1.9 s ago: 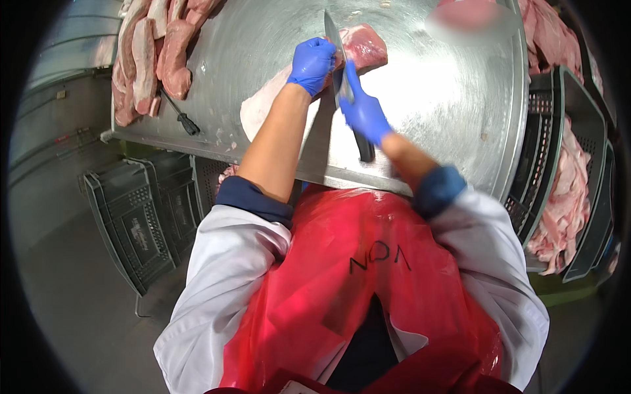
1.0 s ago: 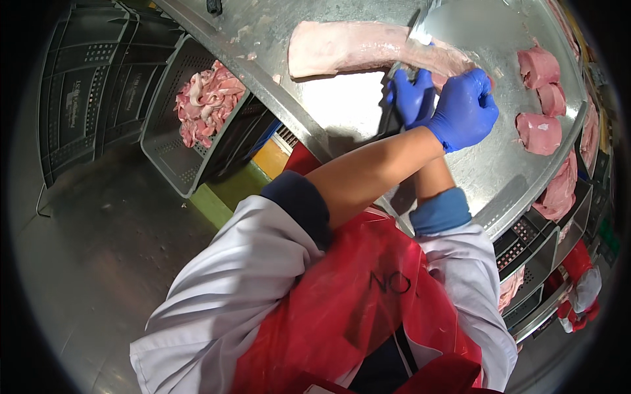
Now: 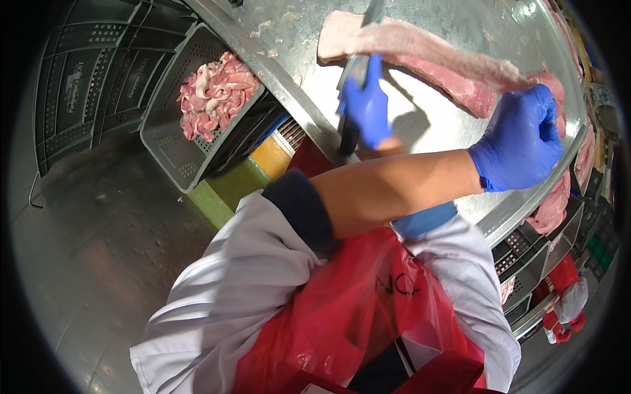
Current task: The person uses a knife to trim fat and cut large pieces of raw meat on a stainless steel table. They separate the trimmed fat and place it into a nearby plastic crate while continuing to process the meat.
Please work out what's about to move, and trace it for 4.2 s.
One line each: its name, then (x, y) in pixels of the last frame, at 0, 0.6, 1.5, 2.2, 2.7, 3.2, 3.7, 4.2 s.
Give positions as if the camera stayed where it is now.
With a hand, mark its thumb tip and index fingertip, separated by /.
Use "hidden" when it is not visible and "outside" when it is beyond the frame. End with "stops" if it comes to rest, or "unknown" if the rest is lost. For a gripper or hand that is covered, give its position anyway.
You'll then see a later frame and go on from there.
large black-handled knife: (358, 64) (310, 65) (455, 123) (481, 154) (429, 132) (433, 98) (403, 105) (394, 85)
pork loin with white fat cap: (414, 61) (417, 60) (410, 47) (381, 67) (377, 70) (394, 69) (386, 63) (395, 60)
wide strip of pork fat: (439, 51) (441, 30) hidden hidden hidden hidden hidden hidden
long strip of pork fat: hidden hidden hidden hidden hidden (427, 65) (432, 59) (430, 50)
left hand: (550, 126)/(548, 127) (589, 156)/(596, 153) (337, 31)/(339, 4) (456, 101)/(445, 86) (437, 69)/(430, 68) (454, 72)/(447, 70) (468, 60)/(460, 59) (484, 60)/(478, 63)
right hand: (349, 83)/(373, 56) (306, 65)/(311, 50) (449, 127)/(474, 108) (466, 161)/(497, 155) (428, 143)/(451, 112) (432, 100)/(455, 80) (396, 125)/(422, 95) (389, 96)/(414, 73)

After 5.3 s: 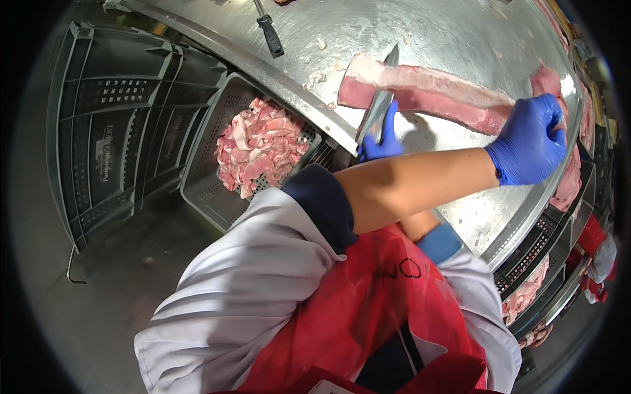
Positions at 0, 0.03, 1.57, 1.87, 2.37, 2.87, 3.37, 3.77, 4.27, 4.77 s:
large black-handled knife: (375, 113) (372, 118) (491, 240) (477, 256) (497, 159) (496, 129) (497, 211) (503, 141) (486, 124) (493, 137)
pork loin with white fat cap: (429, 97) (427, 97) (536, 200) (536, 200) (461, 102) (458, 125) (454, 134) (450, 129) (446, 129) (451, 126)
long strip of pork fat: (449, 85) (446, 85) (583, 289) hidden hidden hidden hidden hidden hidden hidden
right hand: (371, 126)/(393, 100) (367, 132)/(391, 104) (479, 248)/(500, 238) (473, 254)/(492, 251) (489, 169)/(511, 151) (494, 136)/(507, 116) (495, 228)/(507, 194) (500, 148)/(517, 134) (488, 134)/(493, 106) (495, 145)/(499, 116)

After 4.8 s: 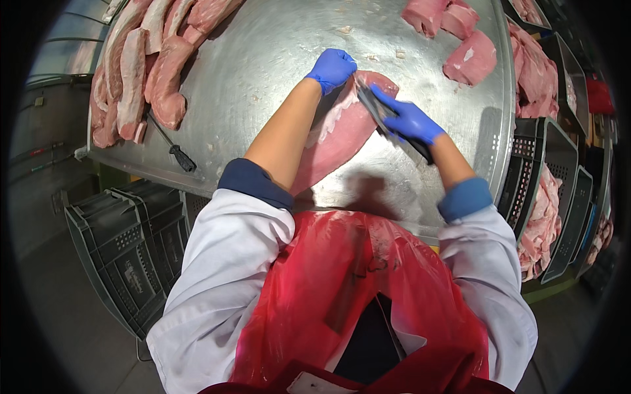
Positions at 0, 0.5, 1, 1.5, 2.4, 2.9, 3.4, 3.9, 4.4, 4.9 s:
large black-handled knife: (380, 114) (385, 134) (363, 125) (351, 176) (347, 136) (351, 177) (334, 160) (448, 203) (428, 147) (395, 107)
pork loin with white fat cap: (337, 135) (336, 136) (331, 139) (322, 142) (316, 138) (336, 141) (355, 109) (366, 100) (359, 103) (360, 97)
lean rectangular pork portion: hidden hidden hidden hidden hidden hidden (288, 135) (263, 105) stops
thin strip of fat and meat: (342, 100) (340, 103) (338, 101) (318, 107) (216, 223) hidden hidden hidden hidden hidden
left hand: (355, 67)/(354, 70) (358, 64)/(357, 66) (361, 51)/(359, 56) (330, 36)/(329, 44) (182, 258)/(173, 257) (296, 140)/(286, 127) (298, 150)/(285, 124) (375, 123)/(371, 93) (370, 109)/(369, 76) (377, 90)/(371, 66)
right hand: (387, 120)/(374, 89) (395, 145)/(382, 111) (367, 135)/(358, 103) (365, 186)/(354, 152) (356, 149)/(346, 112) (362, 193)/(352, 157) (347, 177)/(337, 142) (444, 224)/(460, 197) (426, 162)/(441, 137) (396, 113)/(404, 86)

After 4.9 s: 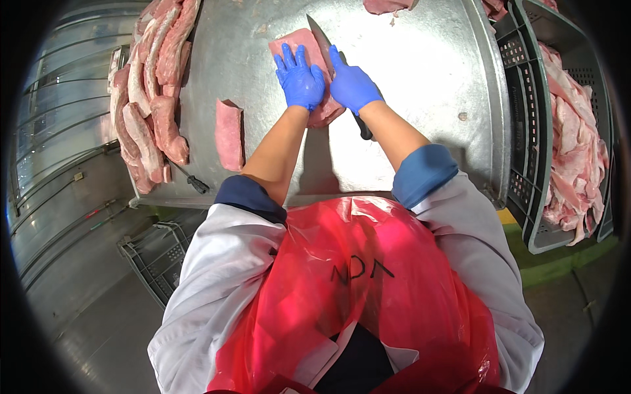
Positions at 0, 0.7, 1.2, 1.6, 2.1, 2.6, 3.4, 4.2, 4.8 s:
large black-handled knife: (335, 74) (368, 125) (348, 155) (435, 144) (444, 120) (445, 122) (451, 116) (382, 75) (394, 76)
pork loin with white fat cap: (311, 79) (281, 76) (264, 78) (273, 51) outside stops
long pork loin with fatty side: (167, 126) (167, 126) (167, 126) (167, 126) (167, 126) (167, 126) (167, 126) (167, 126) (207, 118)
lean rectangular pork portion: (230, 134) (230, 134) (230, 134) (230, 134) (243, 98) (261, 58) outside stops
left hand: (316, 66)/(301, 47) (275, 62)/(261, 48) (260, 67)/(246, 52) (263, 41)/(254, 30) (252, 82)/(217, 72) (274, 55)/(258, 40) (285, 148)/(285, 145) (184, 140)/(165, 143) (198, 122)/(211, 107)
right hand: (336, 80)/(337, 48) (377, 155)/(377, 115) (366, 181)/(354, 147) (435, 169)/(448, 134) (446, 150)/(456, 118) (446, 144)/(454, 109) (452, 135)/(463, 103) (384, 90)/(387, 55) (391, 89)/(403, 59)

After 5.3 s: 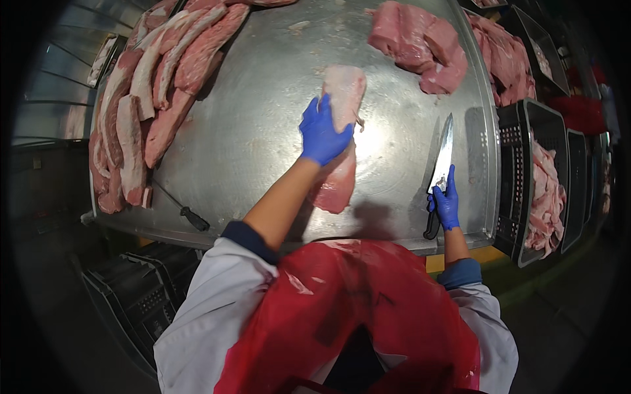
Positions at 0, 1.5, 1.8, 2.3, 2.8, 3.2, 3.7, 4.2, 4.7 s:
large black-handled knife: (440, 177) (352, 112) (352, 106) (351, 134) (381, 248) (458, 236) (461, 184) (426, 145) (354, 89)
long pork loin with fatty side: (338, 138) (331, 126) (332, 127) (331, 131) (331, 139) (340, 135) (333, 147) (330, 156) (329, 146)
left hand: (350, 127)/(323, 96) (325, 93)/(317, 72) (330, 87)/(322, 68) (328, 130)/(322, 106) (345, 135)/(323, 106) (321, 126)/(327, 110) (361, 169)/(345, 144) (333, 127)/(310, 99) (336, 89)/(329, 90)
right hand: (434, 188)/(452, 166) (352, 114)/(353, 87) (352, 108)/(352, 81) (352, 136)/(349, 107) (392, 262)/(391, 232) (455, 255)/(468, 225) (460, 204)/(468, 170) (427, 158)/(432, 125) (357, 93)/(350, 69)

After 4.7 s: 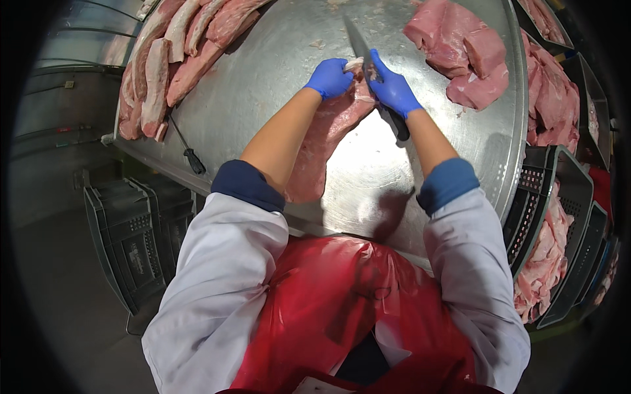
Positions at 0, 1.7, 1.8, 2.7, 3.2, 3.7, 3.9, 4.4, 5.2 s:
large black-handled knife: (372, 77) (341, 138) (353, 149) (313, 151) (317, 127) (305, 171) (304, 195) (308, 121) (327, 220)
long pork loin with fatty side: (328, 128) (304, 156) (303, 157) (286, 153) (292, 147) (280, 151) (277, 151) (289, 138) (254, 152)
ragged strip of meat and sinew: hidden hidden hidden (283, 119) (229, 143) (238, 141) (241, 147) (232, 162) (199, 166)
left hand: (353, 72)/(348, 72) (311, 115)/(313, 108) (310, 113)/(312, 107) (272, 96)/(275, 90) (269, 154)/(269, 139) (259, 136)/(260, 131) (232, 149)/(233, 143) (256, 172)/(256, 168) (186, 169)/(185, 166)
right hand: (373, 81)/(374, 55) (351, 144)/(334, 116) (358, 151)/(340, 123) (328, 162)/(311, 134) (320, 132)/(312, 106) (307, 170)/(291, 144) (314, 201)/(294, 176) (316, 131)/(301, 106) (346, 220)/(316, 202)

